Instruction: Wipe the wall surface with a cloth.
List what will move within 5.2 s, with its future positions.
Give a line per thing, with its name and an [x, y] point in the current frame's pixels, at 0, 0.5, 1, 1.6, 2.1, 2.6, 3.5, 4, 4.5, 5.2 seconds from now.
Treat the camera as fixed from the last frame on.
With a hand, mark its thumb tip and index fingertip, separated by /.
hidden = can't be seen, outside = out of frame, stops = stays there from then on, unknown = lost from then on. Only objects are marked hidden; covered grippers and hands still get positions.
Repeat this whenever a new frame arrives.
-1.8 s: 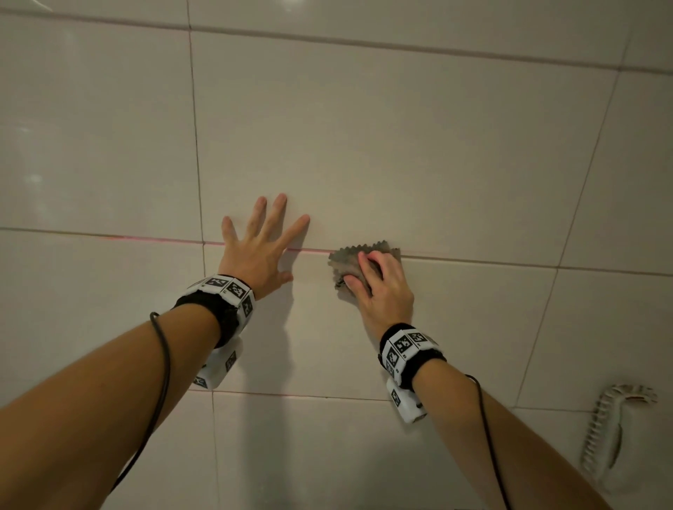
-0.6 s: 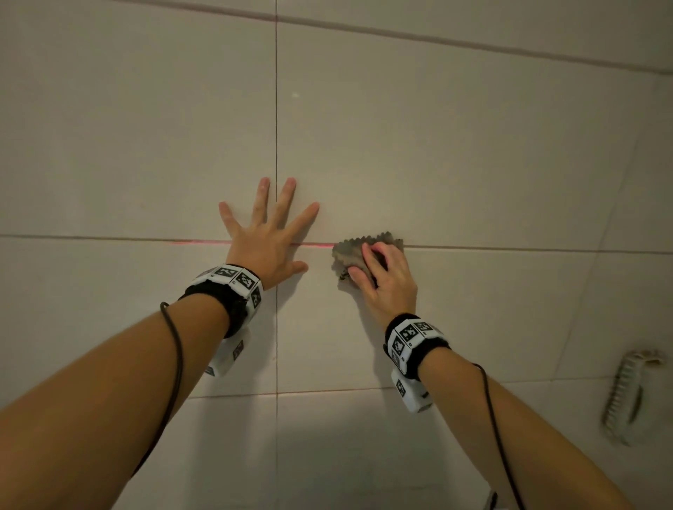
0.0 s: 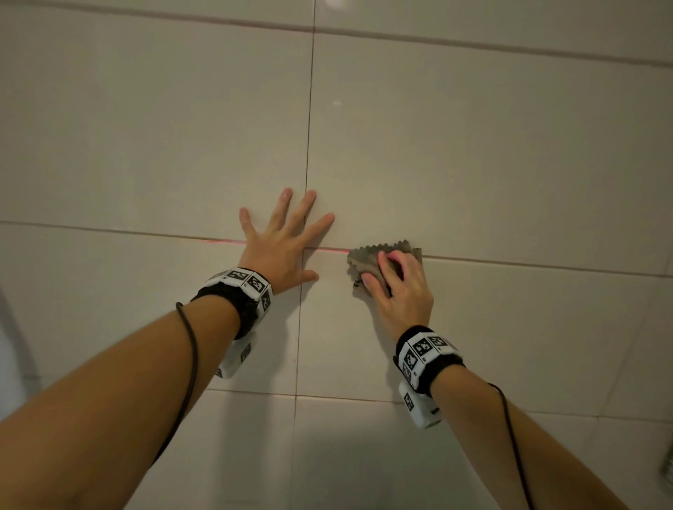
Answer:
gray-brown cloth with zigzag edges: [381, 263] [354, 260] [326, 256] [293, 252] [265, 248] [197, 244] [184, 323] [215, 370] [317, 426] [461, 498]
left hand: [318, 278]/[327, 213] [284, 276]/[277, 197] [255, 272]/[256, 200] [224, 269]/[218, 196] [212, 267]/[208, 196] [148, 262]/[132, 190] [157, 330]/[176, 275] [193, 348]/[192, 346] [304, 378]/[302, 380] [462, 447]/[444, 425]
right hand: [370, 272]/[382, 258] [347, 266]/[356, 255] [321, 259]/[327, 251] [289, 259]/[295, 249] [265, 252]/[269, 245] [194, 246]/[204, 239] [205, 287]/[182, 294] [246, 361]/[235, 350] [338, 403]/[321, 409] [461, 485]/[456, 439]

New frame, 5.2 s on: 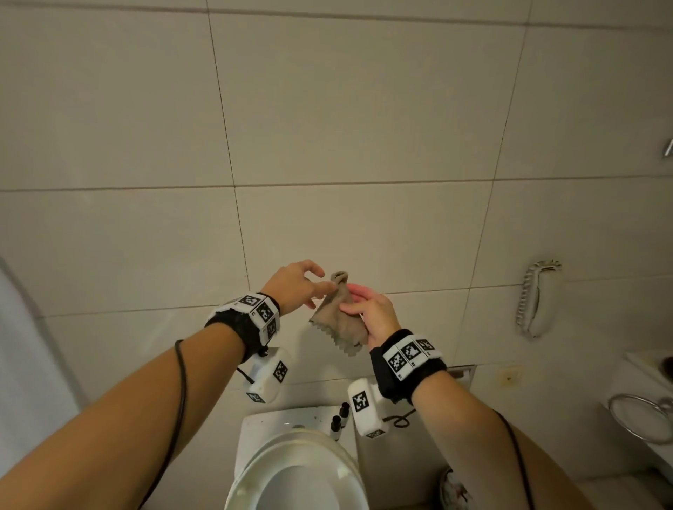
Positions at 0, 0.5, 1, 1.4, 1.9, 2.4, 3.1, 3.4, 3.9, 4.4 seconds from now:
gray-brown cloth with zigzag edges: [340, 315] [357, 336] [425, 332] [473, 310] [461, 302] [448, 293] [427, 301] [416, 302] [367, 306] [347, 305]
left hand: [334, 284]/[327, 278] [356, 322]/[350, 314] [429, 319]/[407, 295] [430, 281]/[420, 241] [412, 280]/[415, 235] [388, 285]/[400, 244] [358, 287]/[375, 246] [328, 287]/[343, 242] [297, 292]/[313, 245] [294, 290]/[308, 251]
right hand: [341, 310]/[341, 290] [360, 298]/[352, 302] [429, 303]/[426, 304] [480, 293]/[481, 292] [471, 289]/[471, 291] [442, 288]/[442, 291] [420, 301]/[421, 302] [409, 301]/[409, 300] [361, 302]/[363, 303] [340, 302]/[341, 306]

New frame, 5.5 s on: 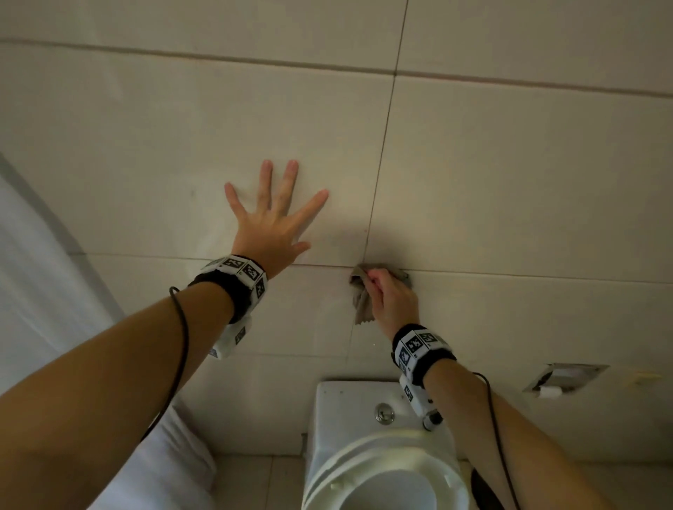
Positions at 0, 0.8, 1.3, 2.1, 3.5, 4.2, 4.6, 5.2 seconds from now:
gray-brown cloth with zigzag edges: [373, 286] [370, 284] [351, 284] [223, 284] [310, 317] [401, 277] [449, 254] [350, 236]
left hand: [305, 249]/[319, 188] [299, 252]/[318, 201] [269, 249]/[304, 205] [148, 269]/[184, 216] [289, 310]/[297, 296] [307, 288]/[333, 268] [270, 254]/[290, 192] [201, 241]/[229, 188]
right hand: [367, 278]/[369, 279] [364, 284]/[364, 282] [347, 284]/[347, 279] [220, 265]/[226, 269] [326, 304]/[314, 305] [402, 280]/[404, 273] [435, 260]/[469, 240] [325, 244]/[356, 230]

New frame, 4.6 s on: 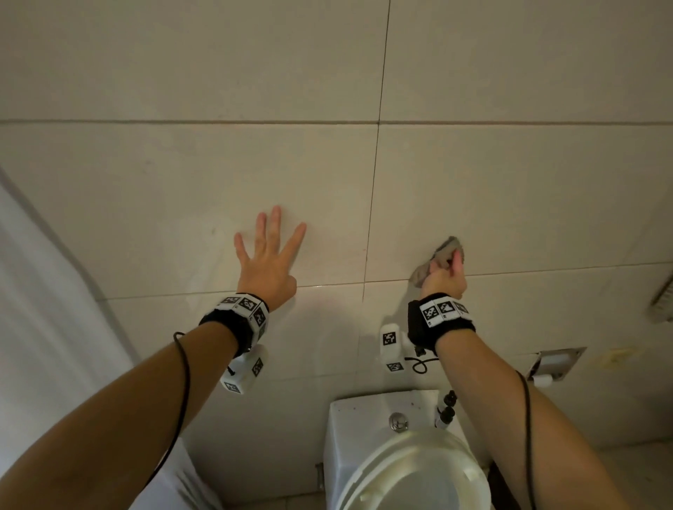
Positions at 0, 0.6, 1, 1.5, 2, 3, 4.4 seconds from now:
gray-brown cloth with zigzag edges: [437, 261] [353, 255] [358, 259] [479, 253] [424, 257] [310, 286] [239, 314]
left hand: [283, 279]/[298, 223] [221, 274]/[245, 225] [244, 270]/[266, 219] [276, 268]/[297, 218] [268, 270]/[294, 220] [217, 279]/[247, 227] [180, 282]/[210, 233]
right hand: [427, 267]/[452, 247] [332, 264]/[356, 249] [359, 276]/[388, 254] [487, 258]/[494, 240] [428, 251]/[433, 240] [318, 297]/[316, 277] [245, 320]/[246, 298]

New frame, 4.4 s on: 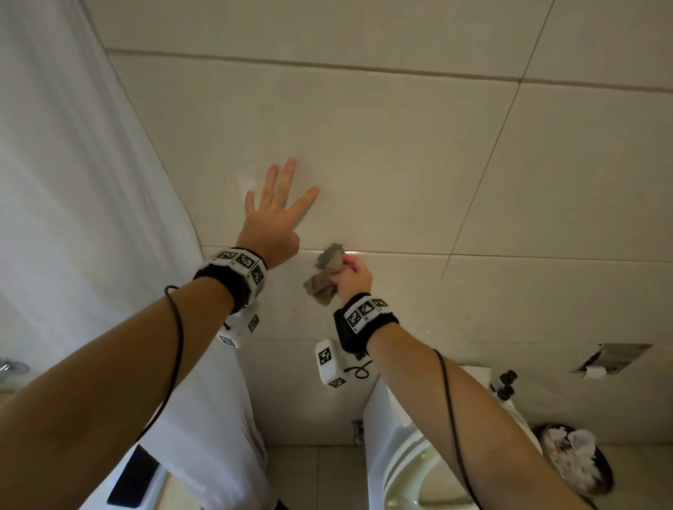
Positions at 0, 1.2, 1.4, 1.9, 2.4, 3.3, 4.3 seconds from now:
gray-brown cloth with zigzag edges: [326, 273] [354, 95] [266, 100] [365, 108] [250, 78] [621, 46] outside
left hand: [279, 236]/[313, 190] [205, 138]/[209, 45] [193, 134]/[200, 46] [191, 139]/[204, 55] [191, 134]/[188, 41] [459, 34]/outside outside
right hand: [331, 280]/[333, 259] [365, 110]/[375, 73] [284, 112]/[275, 70] [375, 121]/[385, 81] [267, 90]/[258, 46] [664, 48]/outside outside

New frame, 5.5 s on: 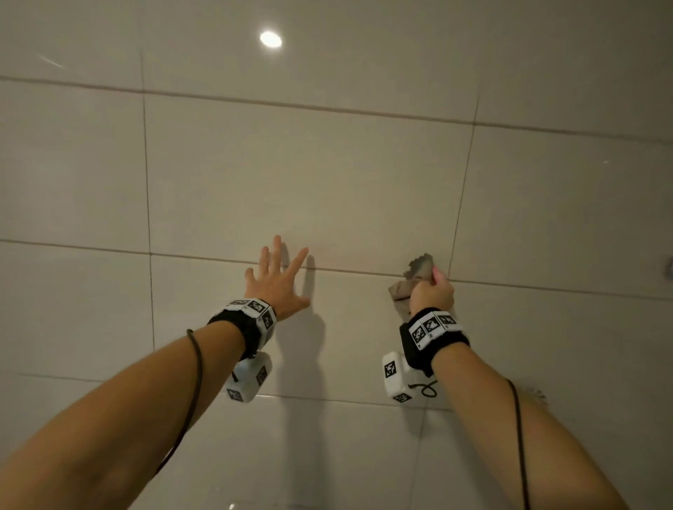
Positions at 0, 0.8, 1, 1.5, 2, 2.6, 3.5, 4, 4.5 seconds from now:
gray-brown cloth with zigzag edges: [413, 281] [330, 266] [276, 263] [244, 265] [275, 340] outside outside outside outside
left hand: [309, 300]/[304, 248] [248, 274]/[248, 228] [214, 264]/[216, 231] [165, 266]/[156, 237] [209, 322]/[207, 295] [474, 495]/[463, 439] outside outside outside
right hand: [426, 290]/[429, 266] [338, 269]/[340, 252] [284, 270]/[283, 247] [252, 272]/[251, 242] [283, 345]/[282, 313] outside outside outside outside

